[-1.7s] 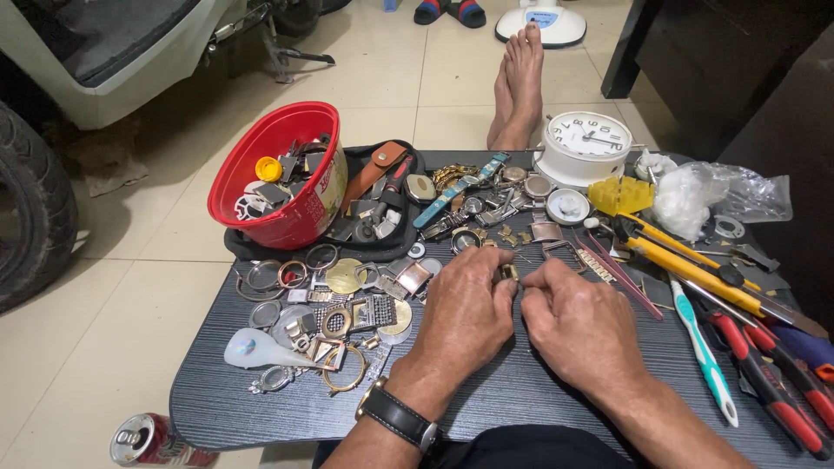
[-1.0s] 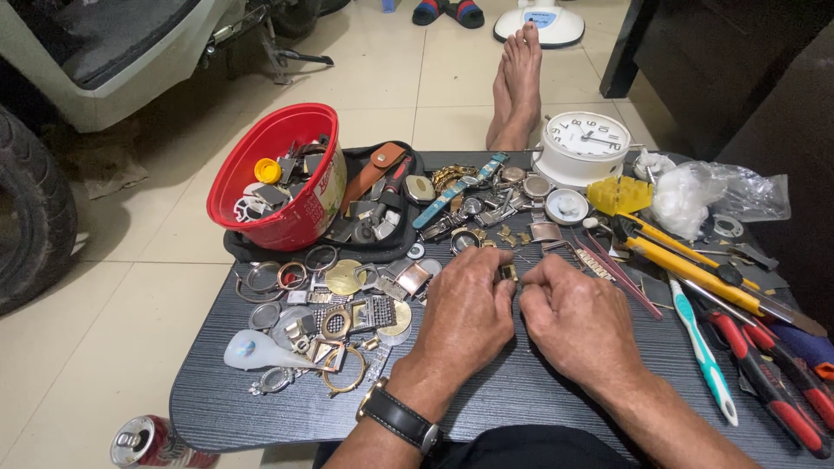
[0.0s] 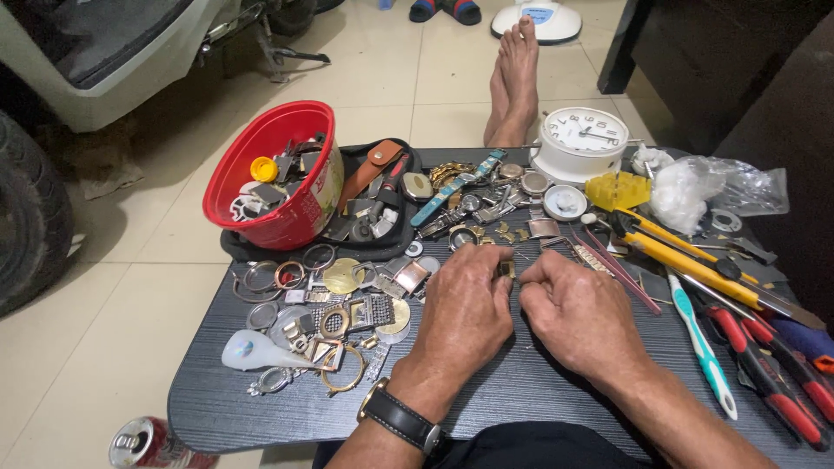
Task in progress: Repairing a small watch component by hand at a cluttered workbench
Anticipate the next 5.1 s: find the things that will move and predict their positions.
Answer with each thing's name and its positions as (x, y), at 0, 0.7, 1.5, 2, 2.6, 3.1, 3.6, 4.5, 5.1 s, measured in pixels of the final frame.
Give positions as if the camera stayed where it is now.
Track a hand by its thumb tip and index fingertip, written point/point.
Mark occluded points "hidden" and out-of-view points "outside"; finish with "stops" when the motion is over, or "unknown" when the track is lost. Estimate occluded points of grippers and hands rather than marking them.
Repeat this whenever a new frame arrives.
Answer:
left hand: (502, 286)/(509, 259) (500, 283)/(507, 255) (502, 279)/(504, 256) (501, 279)/(505, 255) (505, 283)/(499, 247) (496, 269)/(500, 248) (494, 270)/(500, 251) (495, 266)/(502, 254) (502, 284)/(499, 258)
right hand: (530, 292)/(524, 291) (527, 292)/(521, 292) (528, 286)/(522, 285) (531, 282)/(521, 282) (533, 291)/(513, 278) (534, 281)/(522, 276) stops

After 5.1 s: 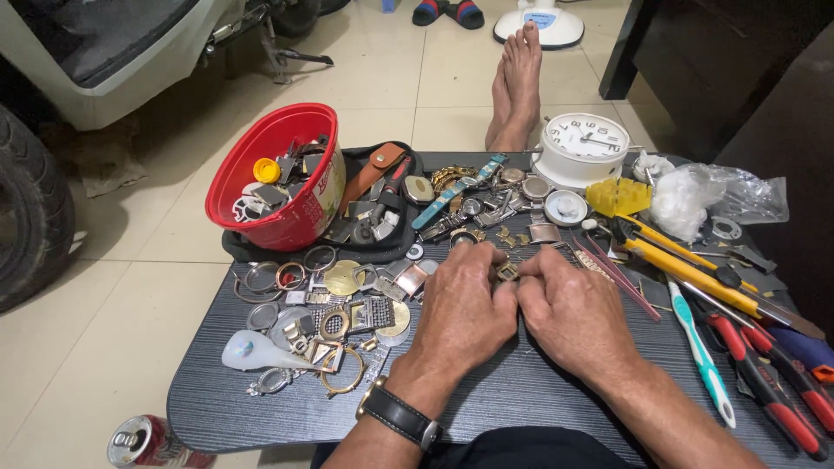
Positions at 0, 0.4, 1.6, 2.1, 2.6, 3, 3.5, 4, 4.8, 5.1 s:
right hand: (528, 285)/(521, 280) (528, 288)/(521, 283) (541, 287)/(530, 278) (539, 294)/(529, 286) (534, 287)/(526, 284) (532, 288)/(523, 290) (533, 290)/(524, 291) (535, 288)/(528, 290) (536, 286)/(525, 278) (544, 288)/(532, 278)

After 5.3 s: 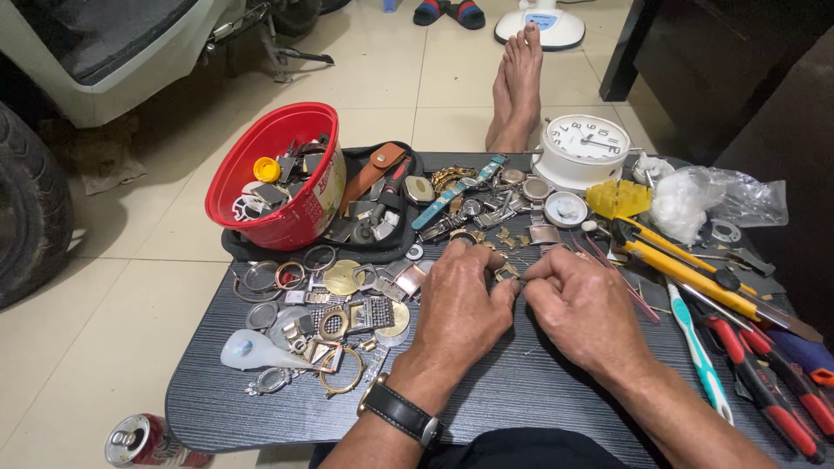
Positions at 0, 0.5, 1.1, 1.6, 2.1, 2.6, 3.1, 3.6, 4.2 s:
small square gold watch case: (506, 274) (505, 277) (506, 273) (502, 275) (506, 269) (516, 260) stops
thin metal pin tool: (519, 276) (520, 278) (522, 279) (513, 272) (540, 264) (533, 268) (527, 271) (521, 275) (521, 275)
left hand: (508, 287)/(498, 269) (504, 287)/(500, 270) (504, 284)/(502, 268) (503, 284)/(502, 271) (500, 280)/(503, 262) (513, 275)/(512, 246) (504, 271)/(510, 242) (502, 274)/(505, 250) (498, 276)/(508, 249)
right hand: (537, 288)/(524, 284) (528, 286)/(519, 285) (540, 287)/(530, 282) (527, 282)/(522, 285) (550, 283)/(533, 257) (535, 274)/(523, 273) (544, 262)/(541, 239) (531, 288)/(528, 294) (531, 289)/(525, 290)

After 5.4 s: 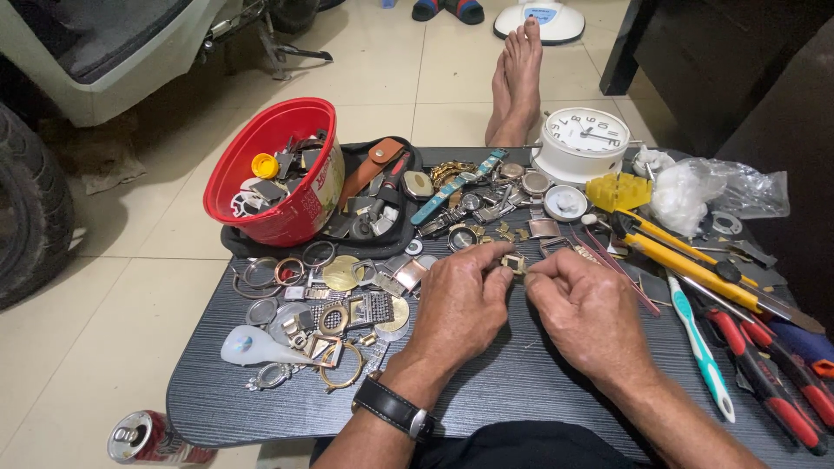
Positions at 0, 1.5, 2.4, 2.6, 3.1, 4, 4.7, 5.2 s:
small square gold watch case: (513, 263) (514, 264) (510, 262) (505, 259) (507, 259) (510, 260) (502, 253) (500, 252)
thin metal pin tool: hidden hidden hidden (527, 273) (525, 271) (523, 268) (522, 273) (540, 259)
left hand: (503, 275)/(512, 253) (506, 278)/(510, 256) (503, 273)/(508, 250) (501, 271)/(504, 246) (502, 271)/(509, 248) (506, 271)/(506, 255) (493, 255)/(494, 254) (500, 253)/(503, 252)
right hand: (534, 284)/(525, 282) (535, 283)/(528, 291) (539, 282)/(529, 284) (538, 287)/(530, 290) (538, 284)/(528, 289) (536, 281)/(533, 290) (534, 286)/(529, 293) (550, 267)/(543, 278)

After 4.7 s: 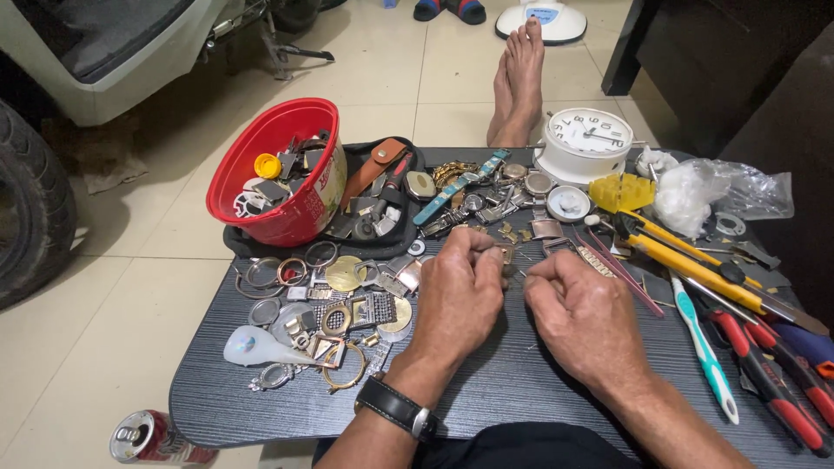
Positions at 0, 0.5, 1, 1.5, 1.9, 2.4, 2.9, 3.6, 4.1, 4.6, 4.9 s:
thin metal pin tool: (523, 272) (541, 259) (525, 265) hidden hidden hidden hidden hidden hidden hidden hidden
left hand: (493, 255)/(495, 253) (500, 252)/(504, 251) (490, 255)/(495, 234) (492, 258)/(509, 251) (493, 261)/(506, 253) (500, 262)/(508, 259) (499, 262)/(505, 259) (493, 260)/(500, 255) (495, 262)/(501, 258) (497, 261)/(505, 254) (495, 259)/(512, 251)
right hand: (535, 286)/(530, 293) (551, 267)/(544, 278) (535, 279)/(526, 279) (531, 277)/(523, 275) (527, 281)/(520, 279) (530, 279)/(525, 291) (537, 285)/(534, 293) (534, 288)/(530, 298) (534, 286)/(528, 297) (534, 280)/(529, 289) (529, 280)/(522, 280)

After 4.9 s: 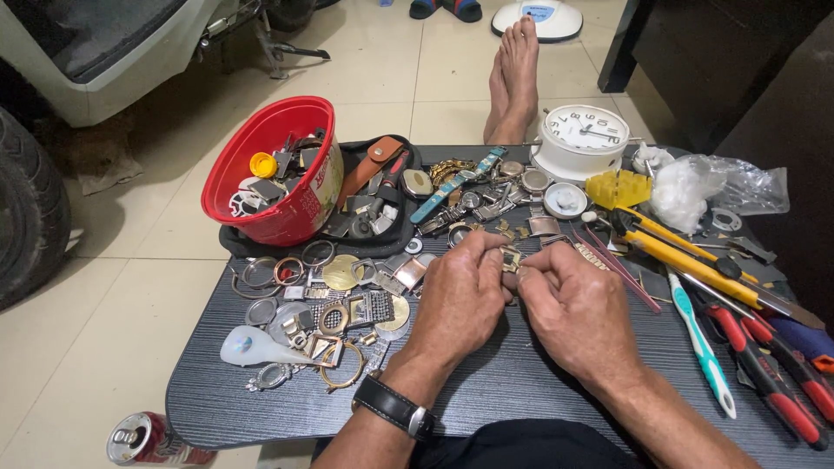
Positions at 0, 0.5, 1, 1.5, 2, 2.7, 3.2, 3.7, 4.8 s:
left hand: (493, 257)/(510, 248) (495, 263)/(515, 248) (505, 276)/(514, 246) (506, 276)/(516, 250) (504, 276)/(517, 248) stops
right hand: (527, 277)/(520, 277) (528, 279)/(519, 280) (534, 281)/(530, 290) (537, 276)/(533, 287) (537, 278)/(533, 289) (530, 285)/(523, 287) stops

